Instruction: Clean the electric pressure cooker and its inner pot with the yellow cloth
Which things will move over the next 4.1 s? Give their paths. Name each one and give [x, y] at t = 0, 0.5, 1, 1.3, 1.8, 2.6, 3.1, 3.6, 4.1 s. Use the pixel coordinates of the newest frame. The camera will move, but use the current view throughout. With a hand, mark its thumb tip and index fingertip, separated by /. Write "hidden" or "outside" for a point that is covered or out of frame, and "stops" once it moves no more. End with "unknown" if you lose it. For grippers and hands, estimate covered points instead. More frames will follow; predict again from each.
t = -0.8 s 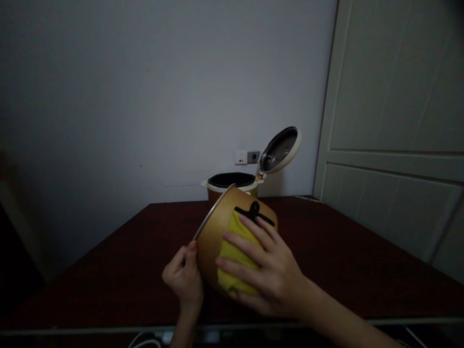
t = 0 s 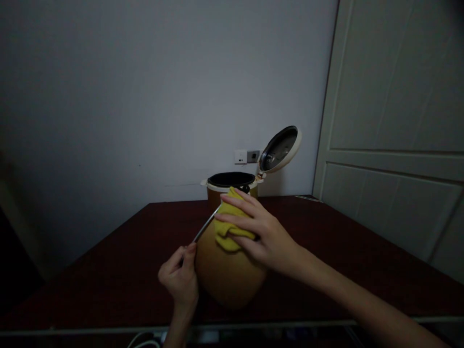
golden inner pot: [232, 254] [239, 255] [250, 250] [257, 251] [241, 251] [247, 263] [243, 249] [235, 258] [227, 246]
yellow cloth with black trim: [233, 219] [263, 195] [267, 189] [254, 195] [229, 203] [247, 197] [224, 246] [254, 195] [226, 251]
left hand: [192, 245]/[191, 262] [182, 248]/[183, 272] [191, 253]/[199, 259] [213, 238]/[214, 240] [210, 226]/[211, 245] [205, 260]/[211, 258] [208, 258]/[213, 258] [198, 263]/[203, 262] [194, 252]/[201, 249]
right hand: [234, 233]/[217, 216] [254, 194]/[242, 183] [252, 188]/[251, 187] [242, 199]/[242, 195] [227, 223]/[219, 191] [242, 194]/[241, 202] [219, 278]/[213, 257] [249, 192]/[244, 198] [229, 279]/[216, 266]

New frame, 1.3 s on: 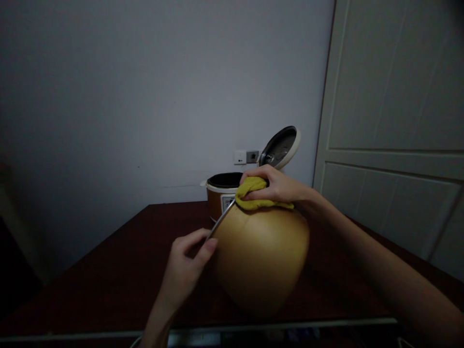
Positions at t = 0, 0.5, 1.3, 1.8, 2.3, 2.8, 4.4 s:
golden inner pot: [259, 251] [243, 252] [248, 264] [245, 250] [237, 259] [228, 247] [255, 249]
yellow cloth with black trim: [255, 195] [231, 203] [248, 197] [226, 247] [255, 195] [228, 252] [244, 168]
left hand: [215, 239]/[215, 241] [212, 227]/[213, 246] [206, 262]/[213, 260] [209, 259]/[215, 260] [199, 264]/[204, 263] [196, 253]/[203, 250] [198, 244]/[207, 233]
right hand: [243, 199]/[243, 195] [229, 224]/[221, 191] [243, 194]/[241, 202] [221, 280]/[215, 258] [251, 193]/[245, 199] [231, 281]/[218, 267] [233, 160]/[241, 174]

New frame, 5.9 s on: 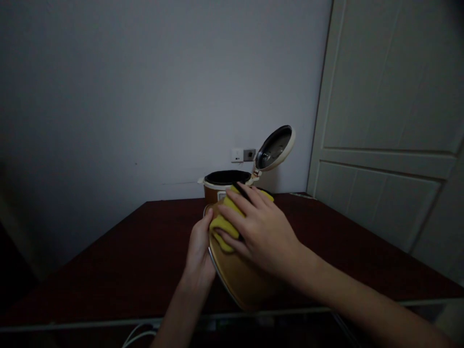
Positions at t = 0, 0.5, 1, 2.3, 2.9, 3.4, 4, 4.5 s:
golden inner pot: [246, 256] [243, 237] [238, 238] [231, 270] [239, 254] [230, 257] [226, 256] [228, 243]
yellow cloth with black trim: [232, 217] [236, 249] [265, 280] [260, 206] [233, 258] [249, 225] [262, 205] [209, 269]
left hand: [217, 212]/[227, 206] [210, 212]/[223, 207] [196, 227]/[205, 219] [158, 263]/[173, 274] [182, 246]/[188, 258] [175, 245]/[183, 254] [166, 244]/[169, 271] [168, 236]/[177, 256]
right hand: [222, 237]/[218, 215] [230, 267]/[217, 250] [267, 295]/[250, 281] [257, 201]/[245, 207] [220, 285]/[211, 252] [240, 243]/[233, 214] [260, 201]/[252, 208] [195, 299]/[184, 280]

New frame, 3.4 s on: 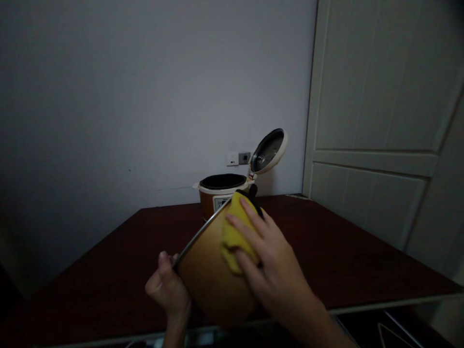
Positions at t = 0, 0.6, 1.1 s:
golden inner pot: [223, 263] [220, 262] [221, 249]
yellow cloth with black trim: [241, 229] [255, 208] [200, 277]
left hand: [166, 253]/[175, 262] [157, 252]/[160, 281] [159, 244]/[169, 264]
right hand: [231, 248]/[224, 219] [252, 204]/[245, 212] [185, 310]/[174, 290]

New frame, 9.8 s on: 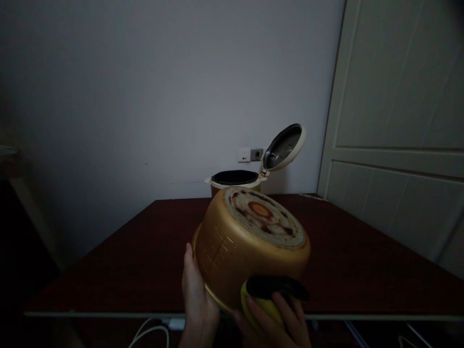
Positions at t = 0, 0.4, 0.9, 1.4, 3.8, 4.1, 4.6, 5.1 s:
golden inner pot: [251, 250] [231, 237] [241, 251] [243, 239] [223, 231] [230, 228] [251, 254] [244, 254]
yellow cloth with black trim: hidden [232, 261] [223, 192] hidden [266, 254] [218, 240] [228, 206] [271, 191]
left hand: [198, 245]/[211, 236] [183, 239]/[201, 241] [205, 256]/[198, 248] unknown

